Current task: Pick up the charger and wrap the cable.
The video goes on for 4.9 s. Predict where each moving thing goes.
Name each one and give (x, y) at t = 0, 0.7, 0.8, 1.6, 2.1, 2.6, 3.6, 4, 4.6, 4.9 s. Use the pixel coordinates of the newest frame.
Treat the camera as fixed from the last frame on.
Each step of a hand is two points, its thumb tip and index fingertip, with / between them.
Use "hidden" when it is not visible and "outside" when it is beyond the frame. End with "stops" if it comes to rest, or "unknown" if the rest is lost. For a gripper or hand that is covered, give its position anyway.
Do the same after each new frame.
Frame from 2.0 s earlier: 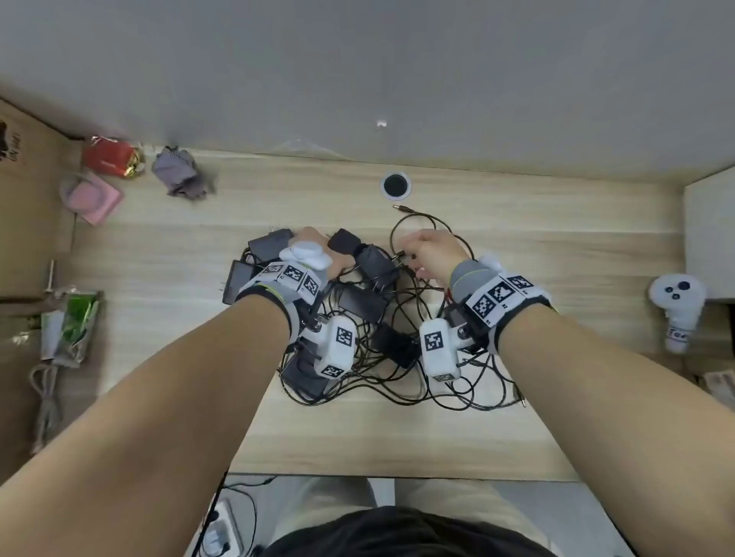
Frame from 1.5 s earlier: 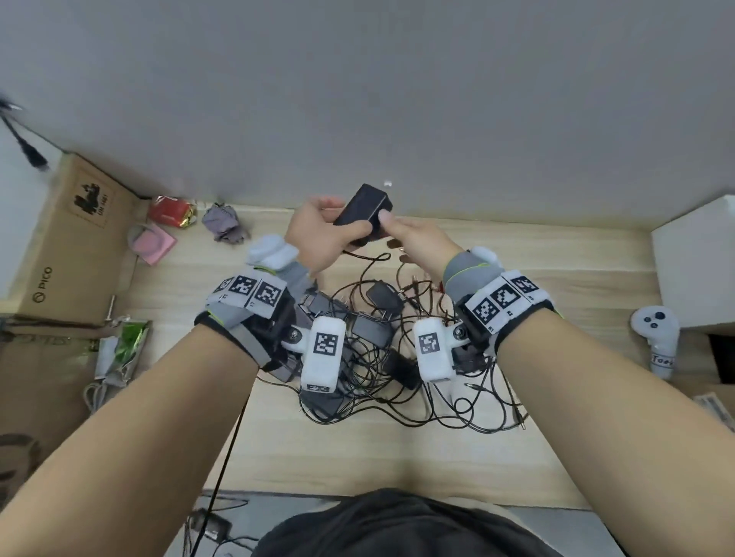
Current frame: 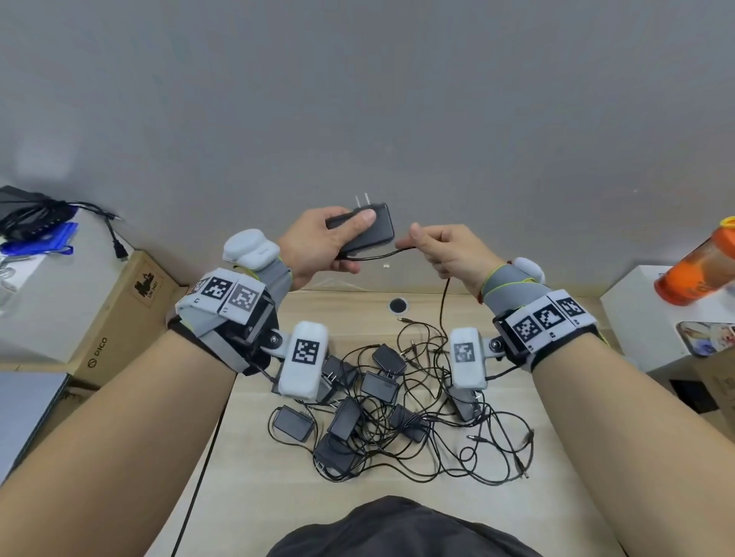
black charger with cable: (363, 227) (357, 227) (358, 232) (380, 259) (359, 193) (357, 230) (350, 225) (381, 229) (344, 216) (367, 237)
left hand: (371, 211)/(370, 225) (378, 219)/(360, 225) (381, 229)/(359, 229) (397, 272)/(379, 261) (379, 186)/(361, 192) (387, 235)/(354, 224) (372, 229)/(346, 219) (396, 241)/(374, 223) (366, 218)/(337, 211) (385, 248)/(361, 232)
right hand: (405, 224)/(399, 251) (400, 243)/(399, 255) (399, 240)/(402, 250) (385, 210)/(405, 211) (367, 250)/(365, 273) (374, 216)/(384, 236) (365, 210)/(371, 236) (397, 179)/(404, 198) (360, 225)/(363, 244) (384, 194)/(389, 204)

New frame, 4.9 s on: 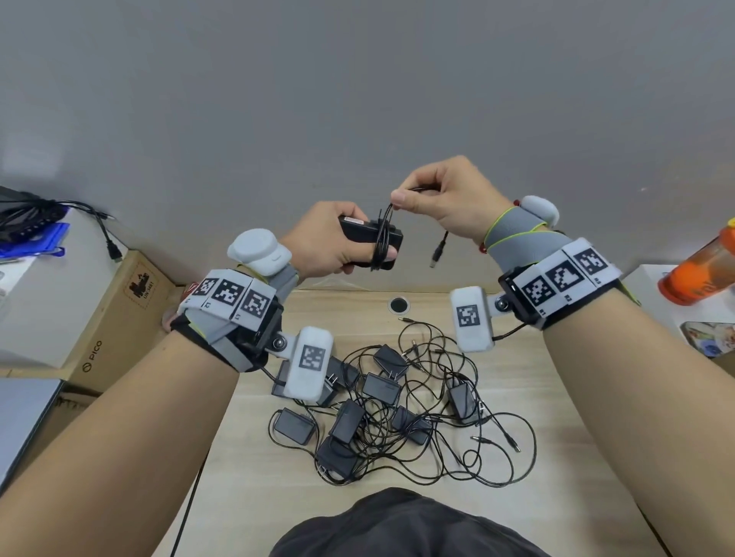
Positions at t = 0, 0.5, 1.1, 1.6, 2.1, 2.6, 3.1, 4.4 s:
black charger with cable: (373, 241) (364, 188) (358, 210) (373, 203) (375, 212) (368, 217) (368, 233) (411, 298)
left hand: (392, 253)/(366, 236) (386, 183)/(358, 185) (376, 215)/(368, 199) (364, 196)/(368, 190) (375, 209)/(372, 199) (360, 207)/(369, 214) (359, 223)/(363, 226) (440, 304)/(426, 292)
right hand: (391, 196)/(396, 206) (378, 234)/(372, 253) (382, 218)/(376, 214) (373, 220)/(381, 245) (386, 210)/(401, 203) (382, 213)/(382, 191) (402, 207)/(403, 206) (420, 275)/(424, 279)

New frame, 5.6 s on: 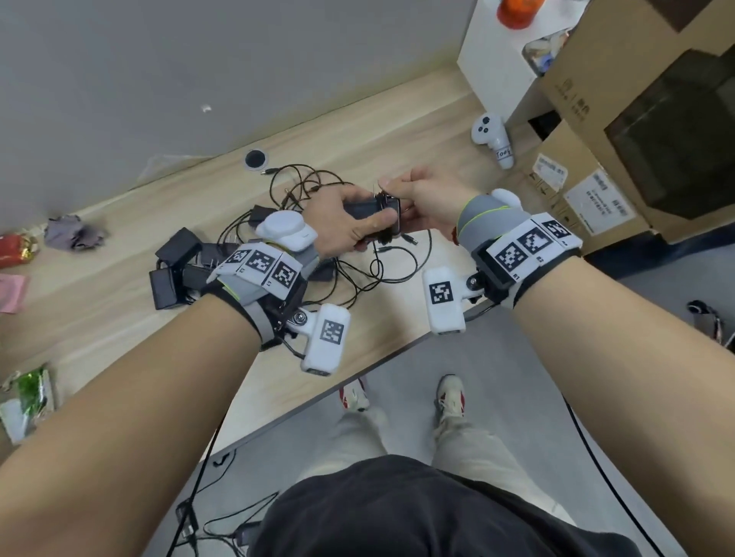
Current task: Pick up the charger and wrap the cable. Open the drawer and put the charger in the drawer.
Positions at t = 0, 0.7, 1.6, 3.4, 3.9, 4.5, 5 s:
black charger with cable: (376, 216) (521, 316) (485, 330) (500, 367) (497, 383) stops
dark drawer with wooden front: hidden hidden (492, 301) (532, 346) stops
left hand: (396, 209)/(382, 210) (518, 295)/(506, 322) (479, 319)/(472, 323) (490, 367)/(481, 357) unknown
right hand: (377, 182)/(387, 194) (534, 291)/(530, 293) (492, 306)/(482, 287) (498, 369)/(496, 359) (502, 387)/(499, 369) (503, 373)/(512, 355) (461, 314)/(464, 317)

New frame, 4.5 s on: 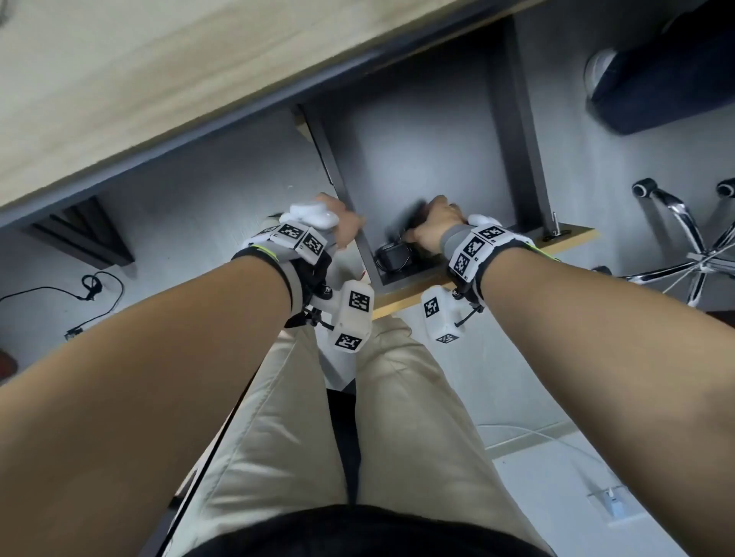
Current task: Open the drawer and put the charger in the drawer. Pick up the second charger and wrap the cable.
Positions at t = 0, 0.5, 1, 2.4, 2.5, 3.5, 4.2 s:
left hand: (362, 216)/(349, 215) (146, 56)/(154, 46) outside unknown
right hand: (406, 238)/(432, 214) (251, 74)/(254, 83) outside unknown

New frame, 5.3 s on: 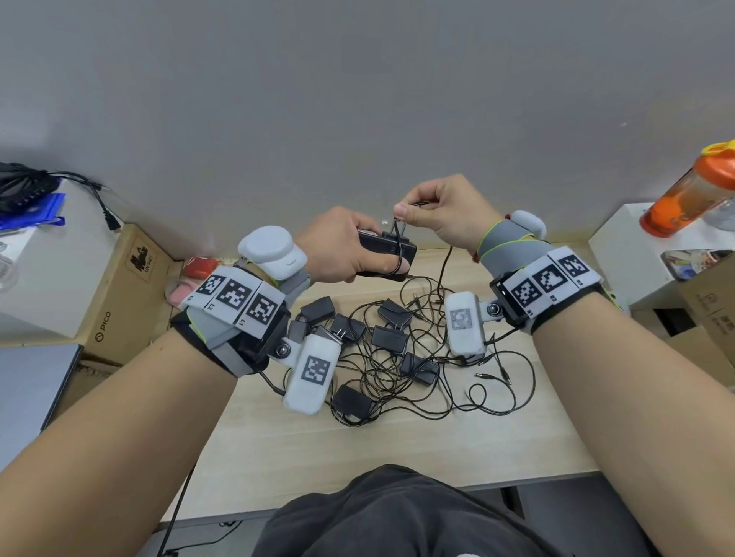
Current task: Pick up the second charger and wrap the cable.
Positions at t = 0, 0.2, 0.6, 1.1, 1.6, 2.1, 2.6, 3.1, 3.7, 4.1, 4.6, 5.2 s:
black charger with cable: (388, 253) (384, 232) (356, 215) (374, 248) (389, 217) (368, 212) (393, 228) (374, 196) (381, 232) (393, 221) (354, 199) (368, 228)
left hand: (407, 261)/(387, 252) (404, 240)/(381, 237) (378, 214)/(354, 218) (392, 258)/(372, 250) (408, 222)/(378, 214) (390, 211)/(355, 206) (409, 238)/(378, 220) (394, 196)/(354, 191) (400, 247)/(367, 226) (407, 235)/(374, 213) (377, 199)/(337, 196) (380, 235)/(376, 216)
right hand: (395, 208)/(402, 217) (397, 218)/(395, 234) (364, 238)/(363, 259) (383, 183)/(391, 202) (405, 220)/(392, 225) (386, 220)/(388, 231) (409, 185)/(414, 196) (377, 228)/(371, 245) (395, 188)/(402, 196) (404, 192)/(409, 213) (375, 237)/(371, 255) (381, 218)/(391, 226)

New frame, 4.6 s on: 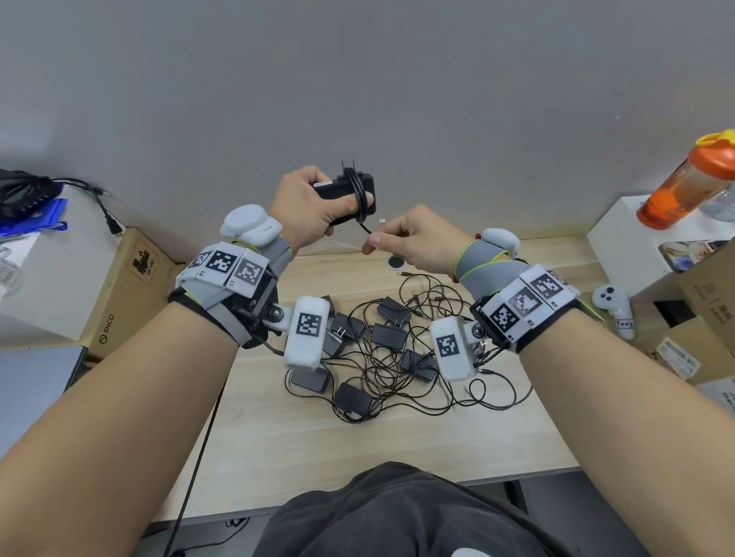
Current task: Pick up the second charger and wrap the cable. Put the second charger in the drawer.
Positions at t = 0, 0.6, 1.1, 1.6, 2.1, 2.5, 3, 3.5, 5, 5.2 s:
black charger with cable: (347, 196) (362, 225) (358, 205) (368, 202) (372, 205) (360, 208) (373, 228) (377, 250) (564, 404) (598, 468)
left hand: (369, 196)/(330, 194) (374, 232)/(369, 213) (364, 199)/(358, 202) (363, 196)/(360, 196) (368, 198)/(367, 198) (361, 193)/(361, 207) (370, 219)/(373, 225) (382, 241)/(384, 253) (557, 400)/(548, 395) (586, 460)/(574, 450)
right hand: (369, 233)/(365, 252) (373, 214)/(384, 222) (372, 220)/(376, 234) (368, 206)/(387, 222) (379, 195)/(393, 179) (386, 202)/(381, 189) (401, 191)/(404, 185) (388, 210)/(396, 210) (562, 406)/(568, 386) (601, 473)/(603, 459)

